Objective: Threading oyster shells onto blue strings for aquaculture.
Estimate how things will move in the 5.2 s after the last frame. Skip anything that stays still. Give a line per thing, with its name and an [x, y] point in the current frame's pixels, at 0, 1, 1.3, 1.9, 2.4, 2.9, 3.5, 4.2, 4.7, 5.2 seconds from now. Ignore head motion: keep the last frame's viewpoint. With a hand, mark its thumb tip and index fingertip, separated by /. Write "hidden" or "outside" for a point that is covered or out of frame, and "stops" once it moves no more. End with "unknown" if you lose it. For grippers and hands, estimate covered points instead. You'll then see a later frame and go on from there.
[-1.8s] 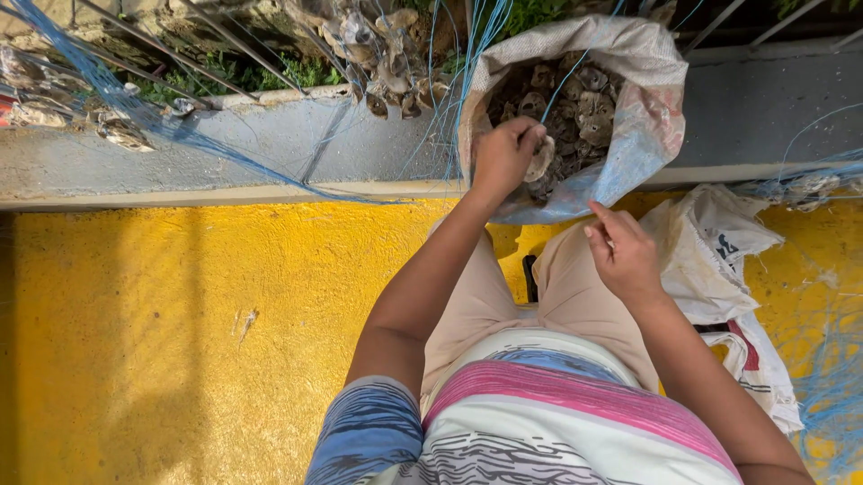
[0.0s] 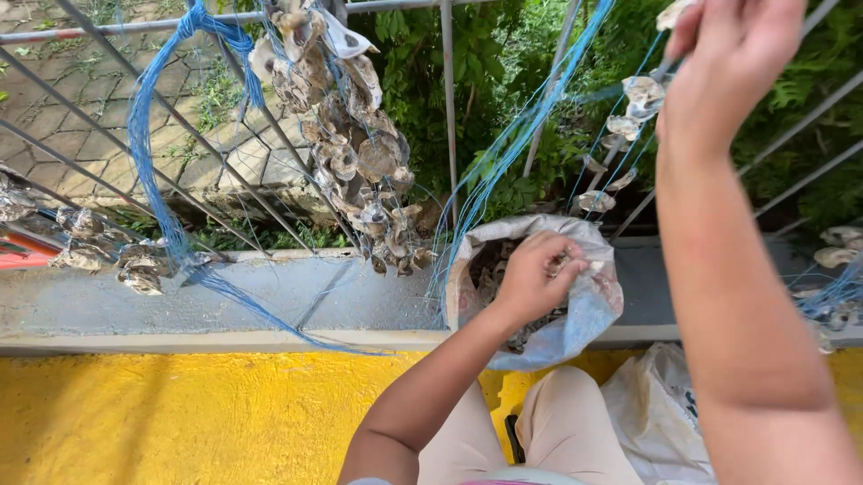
blue string: hidden [676, 362] [623, 330] [590, 301] [577, 308] [574, 309] [572, 316] [527, 315] [598, 366] [707, 164]
white oyster shell: [560, 264] [503, 193] [533, 287] [540, 309] [555, 318] [551, 314] [556, 319] [598, 371] [622, 309] [647, 243]
left hand: [581, 265]/[574, 254] [503, 194]/[494, 188] [519, 284]/[520, 277] [533, 302]/[543, 288] [546, 308]/[555, 294] [544, 306]/[556, 294] [550, 311]/[559, 300] [581, 366]/[597, 349] [488, 241]/[509, 200] [645, 284]/[673, 265]

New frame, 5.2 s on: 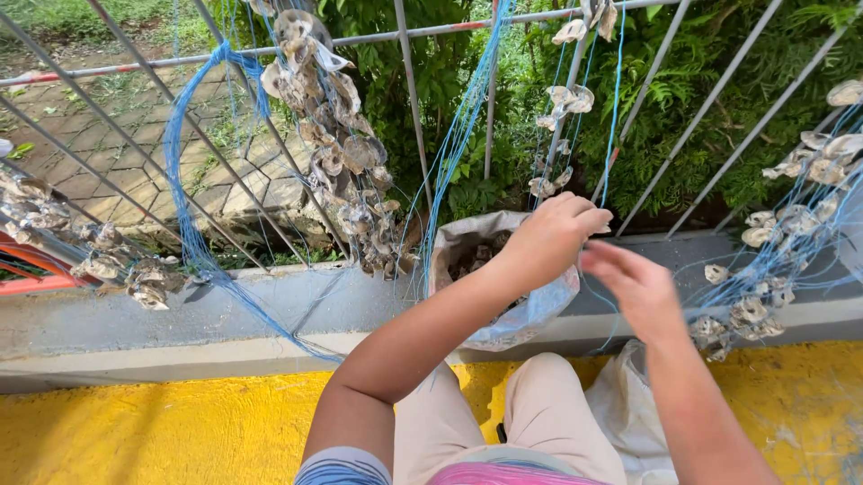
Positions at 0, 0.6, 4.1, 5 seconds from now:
blue string: [614, 135] [599, 32] [560, 179] [584, 273]
white oyster shell: [579, 196] [592, 96] hidden hidden
left hand: [585, 235]/[603, 216] [577, 104]/[591, 92] [594, 83]/[589, 70] [493, 243]/[501, 237]
right hand: [603, 265]/[594, 248] [586, 186]/[561, 172] [555, 325]/[541, 297] unknown

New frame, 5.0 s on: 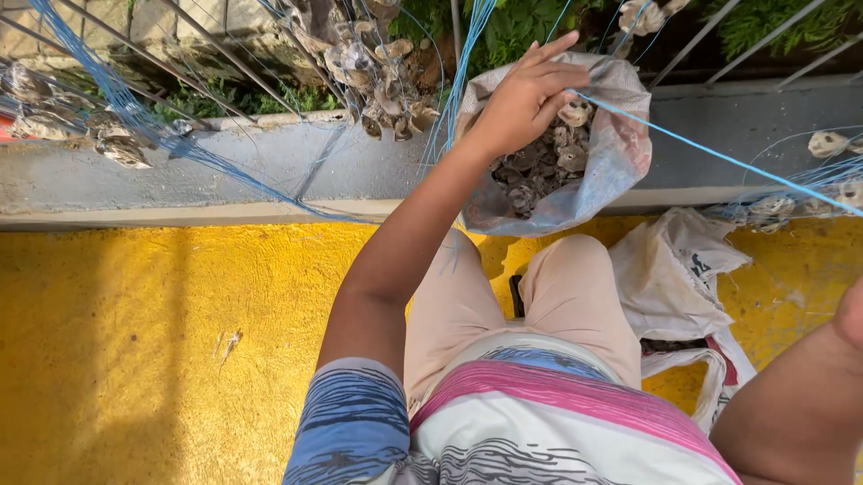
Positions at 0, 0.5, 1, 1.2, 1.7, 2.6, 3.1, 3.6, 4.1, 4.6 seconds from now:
blue string: [701, 148] [661, 186] [680, 181] [681, 183] [683, 157] [711, 135] [780, 80] [716, 90] [647, 201] outside
round white oyster shell: hidden hidden hidden hidden hidden hidden [611, 169] [614, 179] [629, 194] outside
left hand: [569, 94]/[583, 83] [517, 137]/[517, 118] [527, 173]/[526, 170] [533, 138]/[537, 128] [549, 148]/[550, 147] [539, 177]/[541, 174] [601, 178]/[614, 136] [610, 185]/[619, 153] [614, 188]/[631, 170] outside

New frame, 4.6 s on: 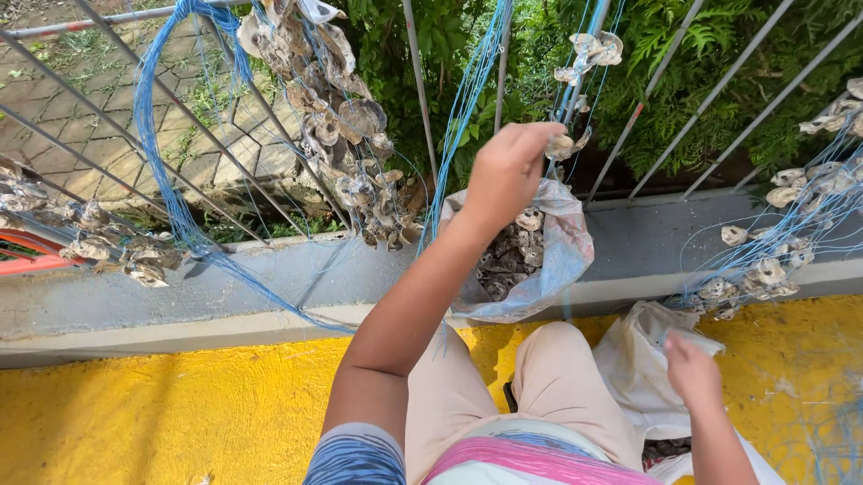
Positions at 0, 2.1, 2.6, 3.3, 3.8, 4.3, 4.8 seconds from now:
blue string: [593, 27] [681, 0] [607, 128] [580, 281] [609, 299] [573, 320] [599, 291]
round white oyster shell: [558, 145] outside hidden hidden hidden hidden hidden
left hand: [538, 149]/[555, 130] outside unknown
right hand: [674, 340]/[677, 330] [676, 72]/[664, 76] [577, 249]/[570, 237] [591, 304]/[594, 282] [735, 373]/[723, 364] [665, 360]/[655, 359] [643, 325]/[643, 322]

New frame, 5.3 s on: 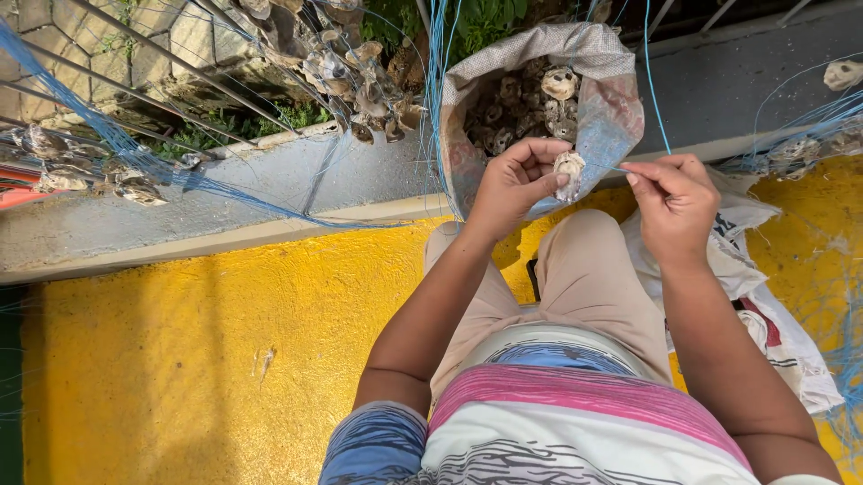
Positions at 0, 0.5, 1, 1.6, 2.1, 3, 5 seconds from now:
blue string: [654, 97] [638, 98] [588, 52] [596, 198] outside [659, 46] [637, 50]
small oyster shell: [568, 175] [571, 177] [583, 192] [589, 155] [596, 112] outside hidden
left hand: [563, 180]/[565, 149] [568, 180]/[572, 149] [577, 189]/[578, 173] [521, 83]/[527, 63] [583, 124]/[596, 104] outside unknown
right hand: [630, 175]/[630, 163] [621, 174]/[622, 163] [595, 186]/[601, 147] [648, 254]/[637, 261] [594, 150]/[595, 130] [696, 139]/[708, 140] [581, 208]/[568, 191]

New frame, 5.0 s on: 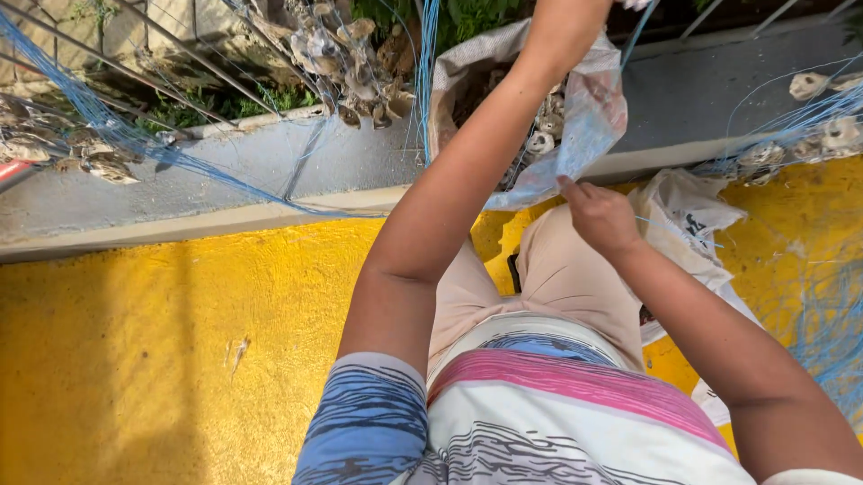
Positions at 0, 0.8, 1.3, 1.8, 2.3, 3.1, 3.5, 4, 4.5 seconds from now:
blue string: [634, 43] [686, 99] [623, 85] [603, 89] [614, 56] [591, 100] [586, 79] [597, 95] [614, 109]
dark-spotted oyster shell: hidden hidden [535, 131] [573, 153] [579, 161] [604, 192] [592, 135] [585, 141] [574, 135]
right hand: [573, 197]/[561, 180] [637, 243]/[640, 236] [635, 151]/[639, 139] [615, 139]/[619, 125] [597, 155]/[592, 143] [608, 209]/[608, 204] [612, 253]/[612, 235] [588, 195]/[587, 190] [642, 100]/[644, 101]

